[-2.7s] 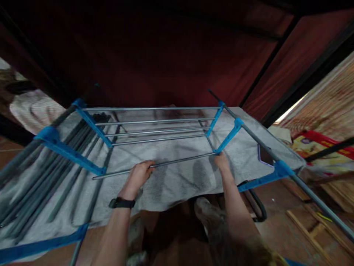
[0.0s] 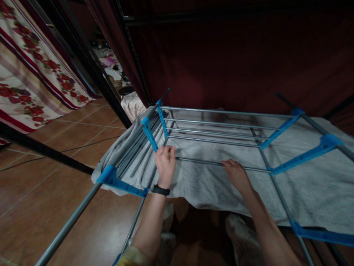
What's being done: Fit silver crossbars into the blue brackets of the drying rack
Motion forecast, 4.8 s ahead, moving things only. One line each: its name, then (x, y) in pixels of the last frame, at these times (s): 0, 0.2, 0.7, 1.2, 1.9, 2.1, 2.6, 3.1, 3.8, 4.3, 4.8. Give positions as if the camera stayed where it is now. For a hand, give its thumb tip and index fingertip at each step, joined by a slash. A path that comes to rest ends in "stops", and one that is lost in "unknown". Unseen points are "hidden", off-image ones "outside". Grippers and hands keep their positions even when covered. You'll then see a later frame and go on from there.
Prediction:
left hand: (174, 150)/(174, 151) (153, 151)/(148, 148) (159, 150)/(158, 147) (158, 150)/(157, 147) (159, 149)/(156, 148) (157, 149)/(155, 148) (155, 150)/(154, 148) (159, 150)/(156, 148) (161, 157)/(158, 152) stops

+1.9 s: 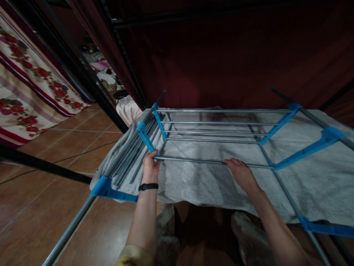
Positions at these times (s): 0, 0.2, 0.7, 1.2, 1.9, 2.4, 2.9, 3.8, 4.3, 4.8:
left hand: (158, 152)/(154, 152) (156, 153)/(154, 152) (154, 154)/(152, 152) (157, 154)/(154, 152) (160, 160)/(157, 156) (160, 162)/(157, 156) (160, 162)/(157, 156) (159, 165)/(154, 159) (167, 166)/(166, 162) (169, 166)/(168, 163)

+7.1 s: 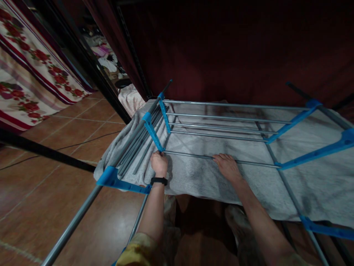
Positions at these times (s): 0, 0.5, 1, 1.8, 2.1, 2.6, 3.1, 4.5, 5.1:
left hand: (162, 154)/(162, 153) (162, 155)/(162, 155) (166, 160)/(162, 156) (172, 159)/(169, 155) (172, 160)/(170, 155) (172, 159)/(169, 156) (172, 161)/(170, 157) (171, 160)/(169, 157) (165, 154)/(162, 153)

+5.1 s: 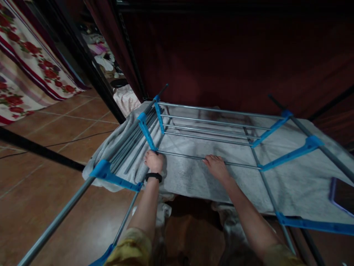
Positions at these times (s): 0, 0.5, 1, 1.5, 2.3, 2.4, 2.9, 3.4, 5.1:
right hand: (204, 161)/(205, 162) (203, 160)/(205, 162) (204, 160)/(205, 162) (204, 160)/(206, 162) (204, 160)/(206, 162) (204, 160)/(205, 162) (204, 160)/(205, 162) (203, 161)/(206, 162) (280, 162)/(269, 159)

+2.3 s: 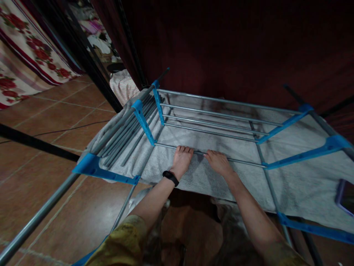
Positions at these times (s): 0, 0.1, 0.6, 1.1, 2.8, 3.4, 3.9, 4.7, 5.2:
silver crossbar: (205, 153) (205, 153) (205, 153) (205, 154) (208, 153) (210, 151) (212, 142) (212, 137) (212, 137)
drying rack with blue brackets: (209, 133) (209, 133) (209, 133) (209, 133) (208, 130) (210, 128) (212, 124) (209, 119) (210, 120)
right hand: (205, 155)/(207, 157) (206, 155)/(207, 157) (205, 155)/(207, 157) (205, 156)/(207, 157) (290, 162)/(277, 158) (279, 153)/(279, 155) (276, 143)/(277, 145) (268, 138)/(272, 138) (265, 139)/(271, 140)

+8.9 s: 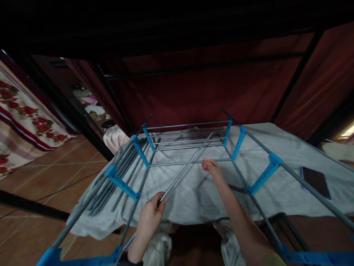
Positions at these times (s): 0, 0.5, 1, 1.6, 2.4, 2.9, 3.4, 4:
silver crossbar: (180, 177) (184, 179) (190, 171) (189, 171) (188, 168) (185, 167) (185, 166) (182, 169)
left hand: (166, 198)/(167, 196) (171, 191)/(173, 187) (176, 181)/(177, 180) (172, 178)/(175, 177) (163, 173)/(164, 171) (155, 172)/(152, 171) (153, 169)/(147, 167) (164, 172)/(163, 169)
right hand: (206, 163)/(205, 161) (208, 160)/(209, 159) (211, 160)/(214, 161) (209, 165)/(210, 165) (224, 161)/(225, 162) (227, 162)/(228, 162) (228, 162)/(228, 162) (221, 163)/(221, 162)

